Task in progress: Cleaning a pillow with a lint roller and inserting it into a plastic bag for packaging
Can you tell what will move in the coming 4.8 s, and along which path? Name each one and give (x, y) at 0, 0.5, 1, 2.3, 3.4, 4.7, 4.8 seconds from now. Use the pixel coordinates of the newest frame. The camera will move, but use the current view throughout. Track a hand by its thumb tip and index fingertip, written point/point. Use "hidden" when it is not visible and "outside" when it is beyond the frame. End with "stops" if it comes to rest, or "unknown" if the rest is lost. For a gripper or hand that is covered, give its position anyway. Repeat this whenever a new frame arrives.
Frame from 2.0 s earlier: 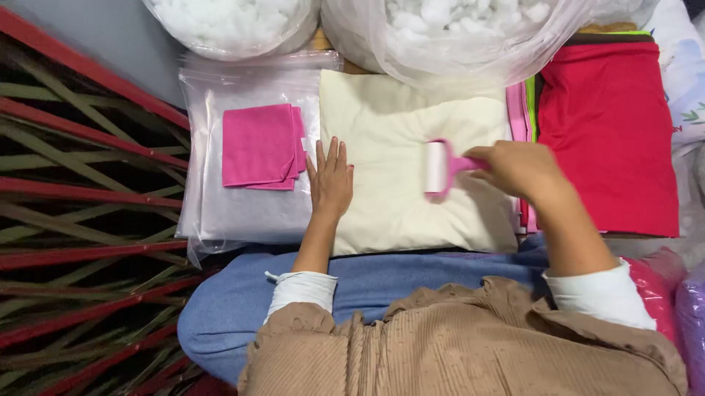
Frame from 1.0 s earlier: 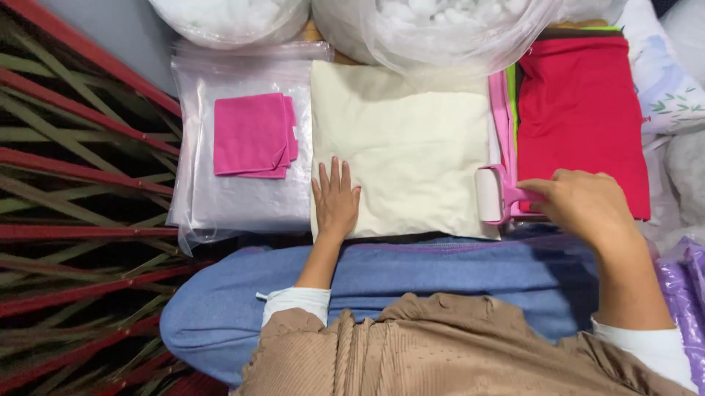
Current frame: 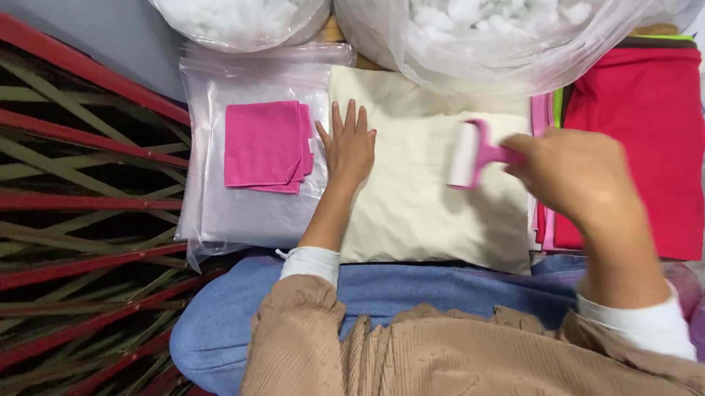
pink lint roller: (479, 155) (402, 102) (394, 135) (436, 243) (494, 114) (544, 227) (604, 212)
left hand: (373, 132)/(361, 110) (368, 96)/(362, 71) (362, 152)/(356, 127) (393, 204)/(381, 175) (361, 117)/(352, 88) (401, 202)/(389, 168) (404, 193)/(389, 162)
right hand: (517, 171)/(516, 148) (428, 108)/(432, 93) (428, 148)/(419, 128) (460, 244)/(450, 225) (537, 126)/(533, 104) (575, 237)/(567, 210) (629, 234)/(627, 207)

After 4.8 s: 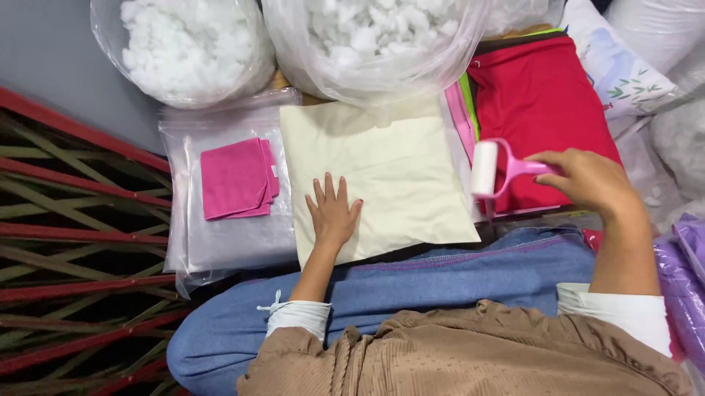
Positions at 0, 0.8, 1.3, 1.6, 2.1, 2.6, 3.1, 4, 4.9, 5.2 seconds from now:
pink lint roller: (504, 168) (516, 95) (516, 95) hidden hidden hidden hidden hidden hidden hidden
cream pillow: (377, 179) (372, 167) (410, 182) (551, 156) (550, 130) (533, 126) (528, 122) stops
pink wiping cloth: (238, 179) (238, 179) (238, 179) (238, 179) (238, 179) (238, 179) (219, 192) (302, 156) (373, 154) (367, 184)
clear plastic bag: hidden hidden hidden hidden hidden hidden (245, 205) (311, 179) (343, 169) (336, 168)
left hand: (359, 202)/(340, 179) (346, 161)/(312, 148) (381, 201)/(377, 198) (494, 150)/(489, 143) (535, 143)/(534, 107) (415, 171)/(404, 146) (259, 196)/(232, 189) (300, 188)/(308, 175) (306, 198)/(289, 183) (305, 206)/(290, 189)
right hand: (540, 182)/(534, 161) (410, 150)/(422, 116) (450, 196)/(444, 184) (657, 157)/(645, 137) (537, 129)/(559, 102) (437, 144)/(445, 111) (265, 171)/(257, 159) (341, 192)/(341, 189) (374, 158)/(379, 152) (358, 200)/(363, 187)

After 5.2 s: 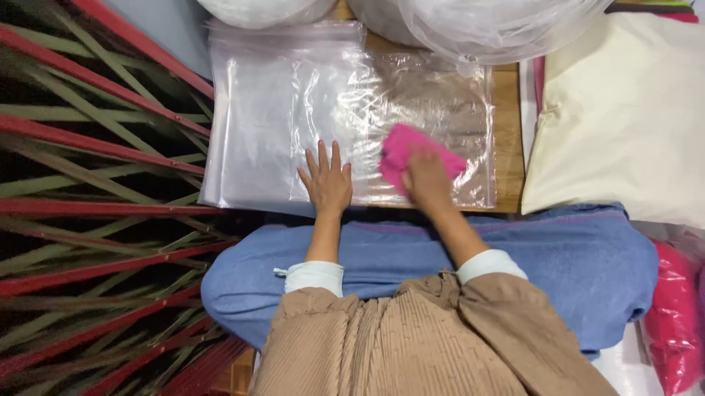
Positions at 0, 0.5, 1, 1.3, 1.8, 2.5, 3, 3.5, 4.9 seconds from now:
pink wiping cloth: (419, 157) (430, 134) (446, 95) (366, 70) (415, 126) (467, 148) (420, 114) (371, 88) (401, 80)
clear plastic bag: (391, 132) (387, 135) (390, 127) (385, 135) (391, 133) (386, 139) (384, 134) (382, 144) (407, 136)
left hand: (349, 167)/(334, 145) (342, 161)/(327, 143) (330, 106)/(309, 91) (328, 79)/(314, 58) (372, 138)/(356, 114) (343, 173)/(320, 152) (342, 126)/(321, 104) (337, 100)/(330, 74) (359, 85)/(357, 59)
right hand: (404, 172)/(412, 159) (426, 126)/(408, 141) (429, 99)/(427, 78) (367, 88)/(354, 76) (397, 141)/(386, 124) (462, 175)/(456, 144) (415, 133)/(403, 106) (363, 108)/(356, 87) (394, 82)/(385, 72)

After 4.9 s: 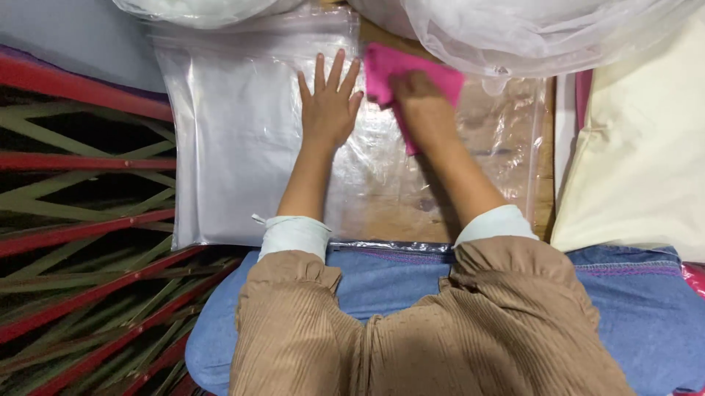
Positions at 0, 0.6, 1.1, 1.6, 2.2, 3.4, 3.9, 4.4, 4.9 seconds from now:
pink wiping cloth: (410, 88) (464, 139) (495, 171) (466, 115) (475, 90) (546, 133) stops
clear plastic bag: (416, 154) (392, 154) (397, 160) (397, 158) (396, 153) (460, 179) (388, 145) (396, 153) (392, 163)
left hand: (359, 94)/(356, 61) (315, 168)/(294, 144) (347, 194)/(324, 169) (375, 135)/(354, 107) (380, 86)/(370, 61) (237, 142)/(239, 178) (294, 210)/(300, 215) (399, 150)/(379, 118) (346, 165)/(320, 143)
right hand: (402, 91)/(391, 79) (450, 162)/(448, 140) (499, 204)/(493, 175) (457, 139)/(448, 113) (460, 103)/(460, 91) outside/(679, 123) (479, 218)/(466, 208) (422, 153)/(430, 123) (544, 133)/(542, 105)

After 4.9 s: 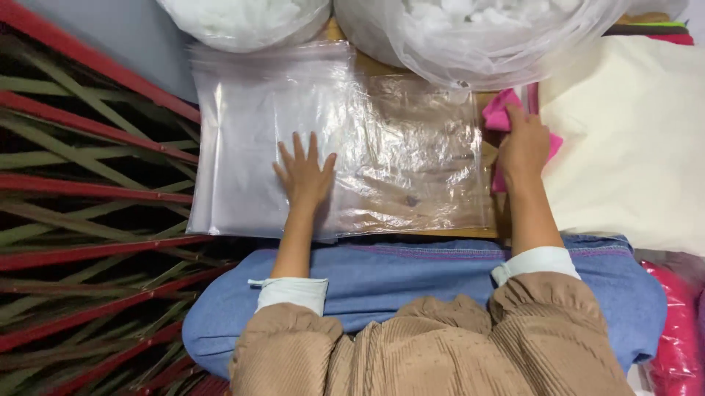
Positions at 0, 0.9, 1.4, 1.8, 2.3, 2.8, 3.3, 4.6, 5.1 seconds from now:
pink wiping cloth: (518, 134) (360, 178) (353, 137) (332, 97) (402, 95) (367, 161) (409, 187) (402, 129) (454, 92)
clear plastic bag: (377, 156) (374, 157) (367, 156) (372, 160) (364, 150) (361, 158) (365, 153) (362, 160) (351, 152)
left hand: (335, 155)/(313, 137) (334, 168)/(320, 148) (320, 141)/(305, 115) (301, 113)/(286, 88) (338, 107)/(327, 81) (315, 167)/(297, 142) (309, 193)/(293, 171) (307, 142)/(290, 119) (330, 95)/(319, 69)
right hand: (511, 131)/(507, 106) (342, 176)/(324, 161) (338, 142)/(323, 129) (312, 99)/(299, 88) (375, 106)/(366, 93) (361, 170)/(343, 153) (400, 205)/(384, 185) (393, 144)/(384, 124) (444, 75)/(441, 78)

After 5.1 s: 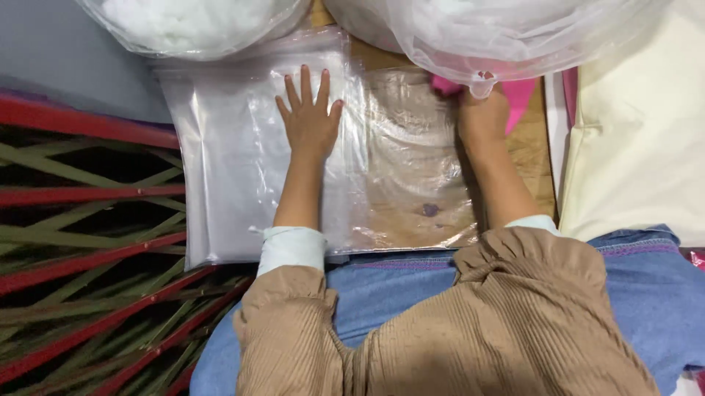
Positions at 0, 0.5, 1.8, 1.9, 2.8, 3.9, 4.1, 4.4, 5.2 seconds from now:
pink wiping cloth: (487, 90) (478, 141) (508, 177) (488, 156) (483, 125) (355, 106) stops
clear plastic bag: (368, 163) (373, 174) (381, 169) (374, 168) (371, 168) (433, 172) (464, 184) (509, 215) (398, 155)
left hand: (340, 101)/(325, 72) (294, 167)/(268, 147) (326, 202)/(296, 189) (330, 185)/(303, 165) (371, 126)/(346, 97) (414, 168)/(425, 158) (430, 172)/(448, 151) (512, 323)/(530, 300) (424, 209)/(409, 169)
right hand: (477, 74)/(470, 73) (466, 150)/(457, 120) (492, 186)/(486, 174) (477, 176)/(470, 147) (473, 133)/(460, 112) (508, 169)/(464, 133) (506, 160)/(488, 145) (534, 225)/(512, 223) (486, 166)/(472, 141)

